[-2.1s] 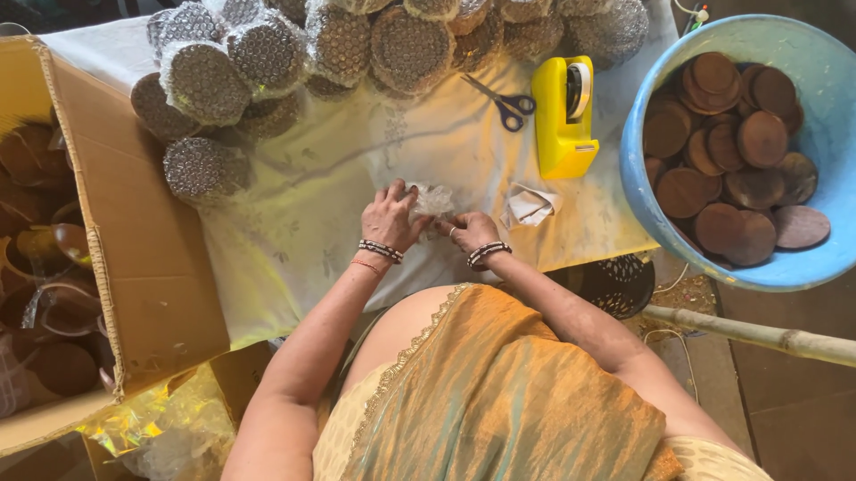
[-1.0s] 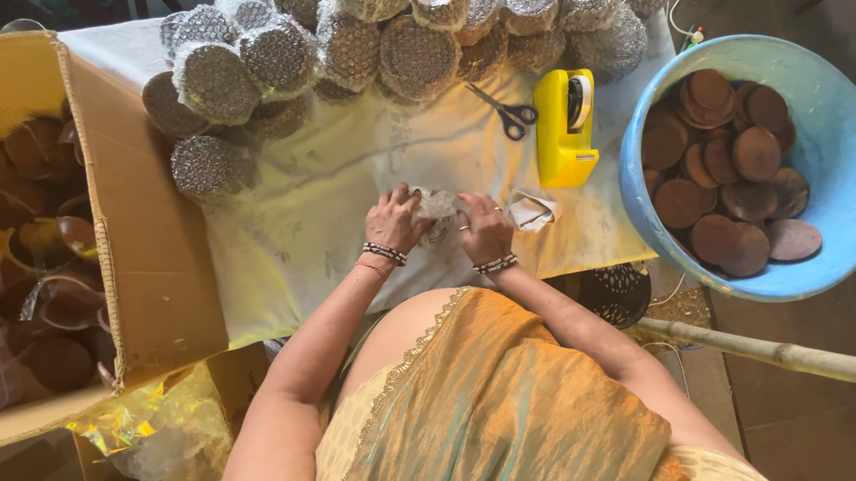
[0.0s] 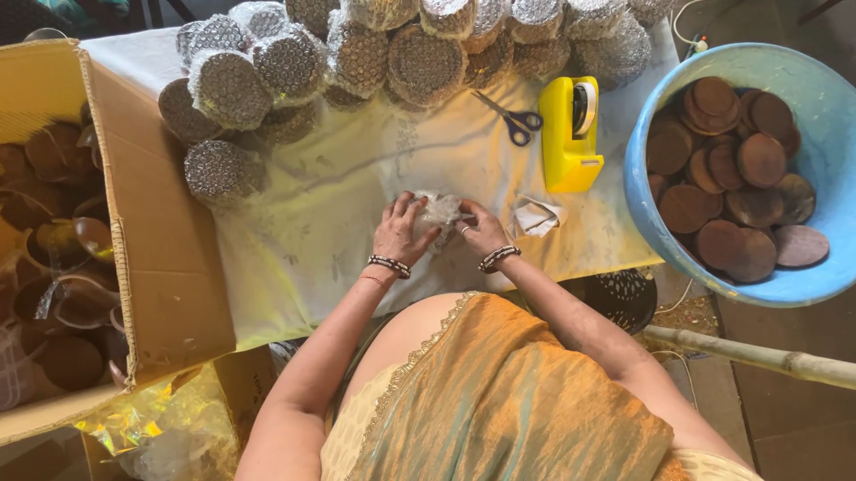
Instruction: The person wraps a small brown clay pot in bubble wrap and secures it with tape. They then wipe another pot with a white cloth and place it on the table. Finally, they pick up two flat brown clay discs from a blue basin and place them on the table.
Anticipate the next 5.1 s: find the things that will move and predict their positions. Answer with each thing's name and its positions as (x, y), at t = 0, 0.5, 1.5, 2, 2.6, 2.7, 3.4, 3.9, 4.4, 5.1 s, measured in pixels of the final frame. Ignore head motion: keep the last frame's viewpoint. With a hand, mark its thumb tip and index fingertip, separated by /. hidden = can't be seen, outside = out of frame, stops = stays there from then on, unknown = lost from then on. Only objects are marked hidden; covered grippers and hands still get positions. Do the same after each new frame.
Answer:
bubble-wrapped clay pot: (436, 218) (435, 217) (435, 218) (430, 218) (429, 221) (428, 222) (430, 220) (404, 210) (408, 223) (428, 226)
left hand: (434, 228)/(425, 201) (442, 241)/(424, 200) (412, 219)/(431, 192) (427, 232)/(434, 193) (425, 229)/(426, 204) (425, 227)/(425, 205) (441, 236)/(430, 196) (415, 222)/(391, 183) (394, 218)/(387, 207) (398, 209)/(405, 196)
right hand: (459, 223)/(461, 197) (453, 221)/(454, 207) (448, 239)/(452, 193) (443, 242)/(452, 191) (434, 240)/(448, 194) (433, 240)/(440, 194) (452, 224)/(438, 194) (450, 230)/(455, 199) (450, 229)/(453, 216) (452, 229)/(446, 217)

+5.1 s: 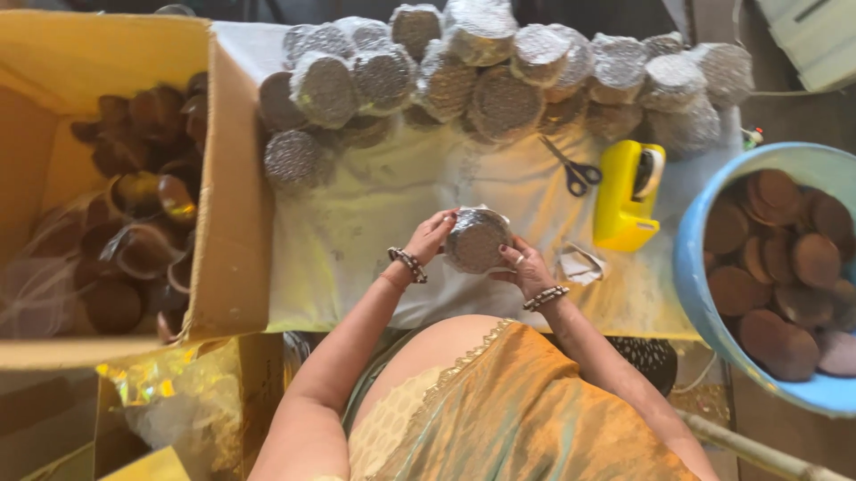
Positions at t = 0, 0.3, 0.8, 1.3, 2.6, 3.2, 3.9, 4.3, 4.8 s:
bubble-wrapped clay pot: (477, 240) (472, 241) (484, 226) (692, 92) (739, 88) (727, 78) stops
left hand: (451, 218)/(458, 208) (463, 249)/(454, 221) (453, 227)/(453, 211) (461, 252)/(456, 218) (458, 255)/(455, 221) (452, 249)/(445, 216) (377, 209)/(373, 191) (178, 219)/(144, 194) (212, 186)/(166, 178)
right hand: (500, 248)/(494, 236) (501, 241)/(493, 231) (506, 230)/(501, 219) (706, 113)/(696, 112) (717, 110)/(726, 116) (527, 246)/(530, 232) (540, 238)/(542, 223) stops

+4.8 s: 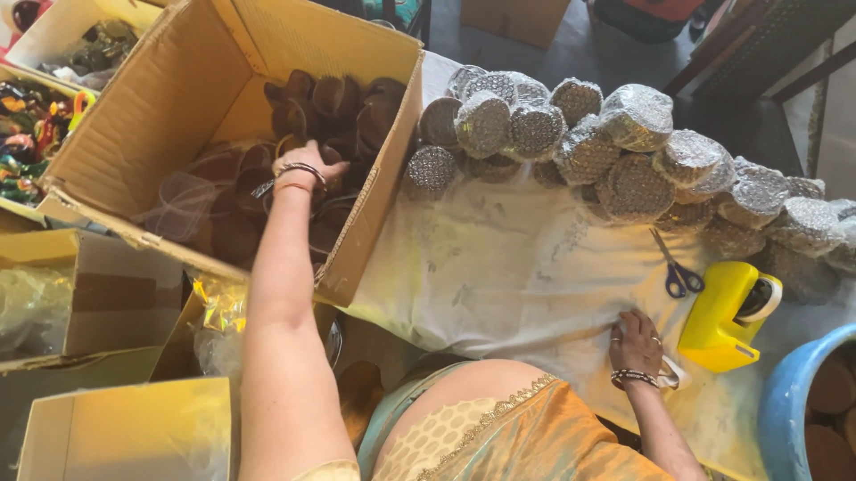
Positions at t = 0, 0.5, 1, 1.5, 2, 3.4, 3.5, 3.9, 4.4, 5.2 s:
small brown clay pot: hidden (322, 117) (525, 251) (556, 290) (561, 284) (628, 291) (614, 307) (631, 312) (619, 337) (632, 326)
small white wiping cloth: (670, 374) (670, 374) (670, 374) (670, 374) (667, 350) (683, 319) (693, 308) (690, 316) (700, 326) (717, 303)
left hand: (344, 169)/(310, 149) (299, 105)/(286, 97) (514, 220)/(518, 195) (529, 314)/(534, 283) (554, 309)/(549, 303) (600, 296)/(604, 306) (606, 299)/(613, 305) (614, 304)/(630, 312) (619, 375)/(642, 325) (596, 358)/(634, 331)
right hand: (616, 328)/(623, 313) (617, 331)/(625, 317) (615, 338)/(625, 324) (626, 353)/(639, 342) (655, 354)/(658, 339) (605, 315)/(636, 291) (627, 309)/(639, 290) (675, 299)/(646, 279) (686, 332)/(660, 305) (680, 302)/(670, 290)

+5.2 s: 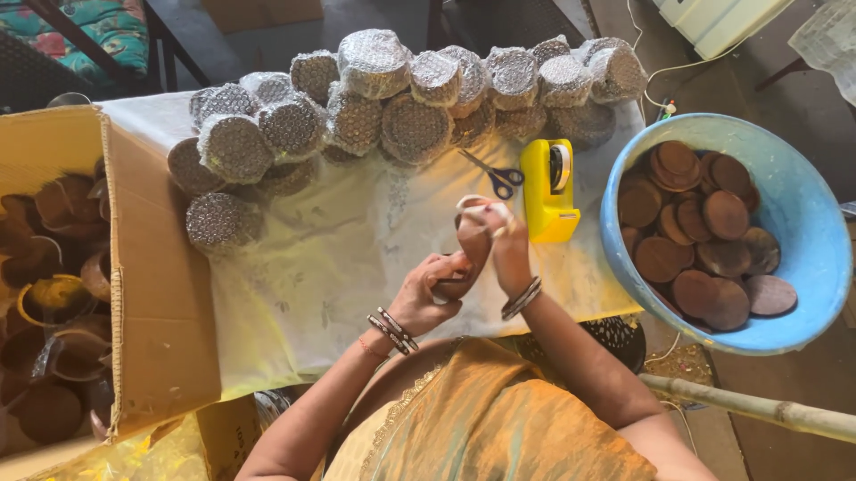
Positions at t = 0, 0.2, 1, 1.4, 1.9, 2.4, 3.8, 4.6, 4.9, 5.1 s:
small brown clay pot: (464, 257) (469, 247) (436, 265) (435, 271) (469, 256) (476, 271) (469, 248) (457, 245) (475, 253) (472, 254)
small white wiping cloth: (481, 210) (457, 227) (443, 251) (439, 261) (459, 229) (497, 229) (504, 230) (446, 264) (479, 203) (475, 221)
left hand: (454, 302)/(467, 260) (460, 302)/(473, 261) (462, 288)/(454, 269) (460, 287)/(454, 272) (483, 302)/(481, 258) (480, 308)/(478, 267) (464, 287)/(461, 265) (467, 283)/(456, 255) (473, 297)/(467, 262) (478, 296)/(473, 256)
right hand: (479, 216)/(470, 210) (486, 222)/(459, 222) (440, 260)/(432, 245) (435, 268)/(429, 248) (494, 228)/(463, 230) (494, 224)/(493, 218) (498, 221)/(481, 219) (442, 270)/(436, 256) (500, 209)/(477, 205) (501, 221)/(478, 218)

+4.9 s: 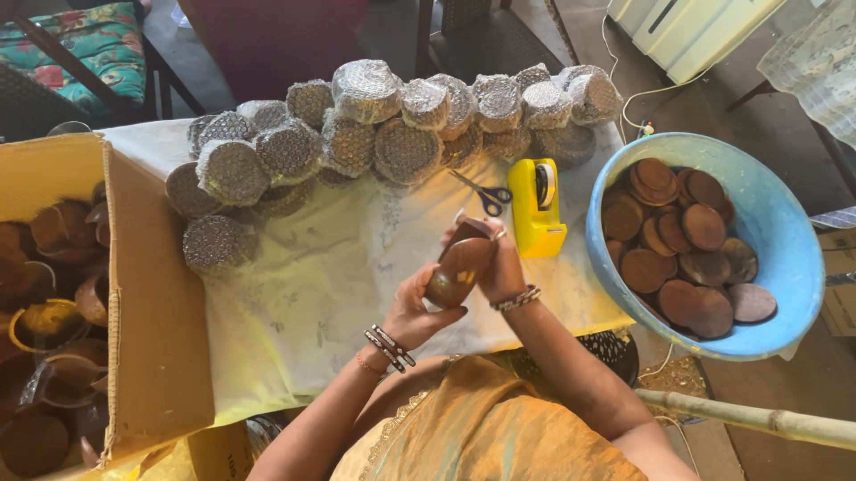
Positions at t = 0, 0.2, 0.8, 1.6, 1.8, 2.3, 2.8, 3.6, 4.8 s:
small brown clay pot: (460, 266) (458, 267) (430, 277) (431, 278) (446, 264) (432, 251) (417, 257) (424, 262) (413, 252)
small white wiping cloth: (463, 218) (461, 235) (433, 260) (432, 267) (470, 227) (458, 267) (409, 247) (416, 241) (422, 280)
left hand: (459, 309)/(453, 276) (464, 308)/(458, 269) (452, 299)/(443, 294) (446, 295)/(437, 282) (444, 302)/(439, 282) (418, 266)/(403, 239) (361, 254)/(405, 236) (396, 270)/(425, 243) (405, 267)/(405, 220)
right hand: (484, 223)/(461, 220) (486, 235)/(464, 233) (424, 263)/(427, 256) (421, 275)/(418, 253) (470, 228)/(453, 231) (450, 257)/(449, 257) (398, 318)/(410, 252) (433, 265)/(428, 244) (425, 285)/(433, 268)

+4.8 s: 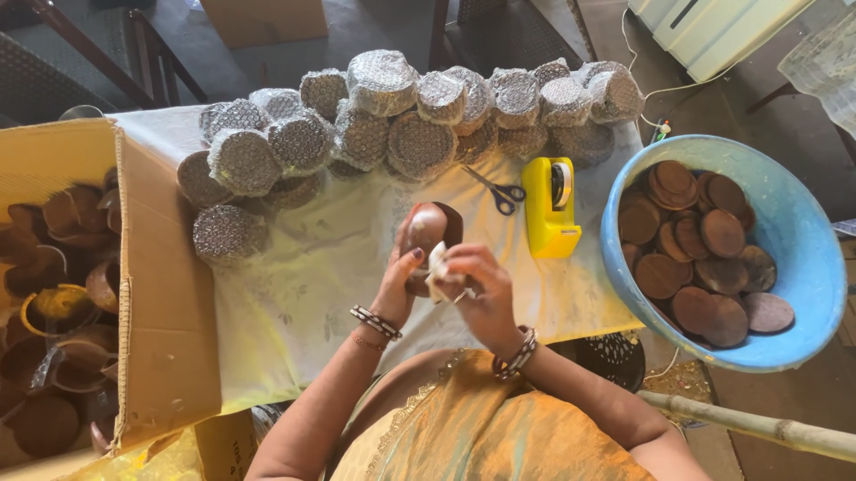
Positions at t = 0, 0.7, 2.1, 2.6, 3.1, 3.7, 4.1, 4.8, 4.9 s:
small white wiping cloth: (440, 271) (439, 255) (449, 242) (428, 278) (437, 228) (439, 240) (441, 274) (448, 270) (449, 275)
left hand: (423, 258)/(423, 210) (381, 247)/(402, 235) (410, 256)/(422, 216) (404, 250)/(409, 210) (400, 248)/(431, 220) (408, 256)/(422, 219) (410, 259)/(428, 219) (426, 268)/(416, 208) (420, 266)/(419, 210)
right hand: (442, 277)/(452, 260) (452, 272)/(442, 268) (466, 254)/(452, 238) (446, 282)/(438, 271) (448, 287)/(420, 259) (454, 271)/(439, 246) (443, 280)/(433, 260) (433, 277)/(433, 262) (436, 279)/(431, 269)

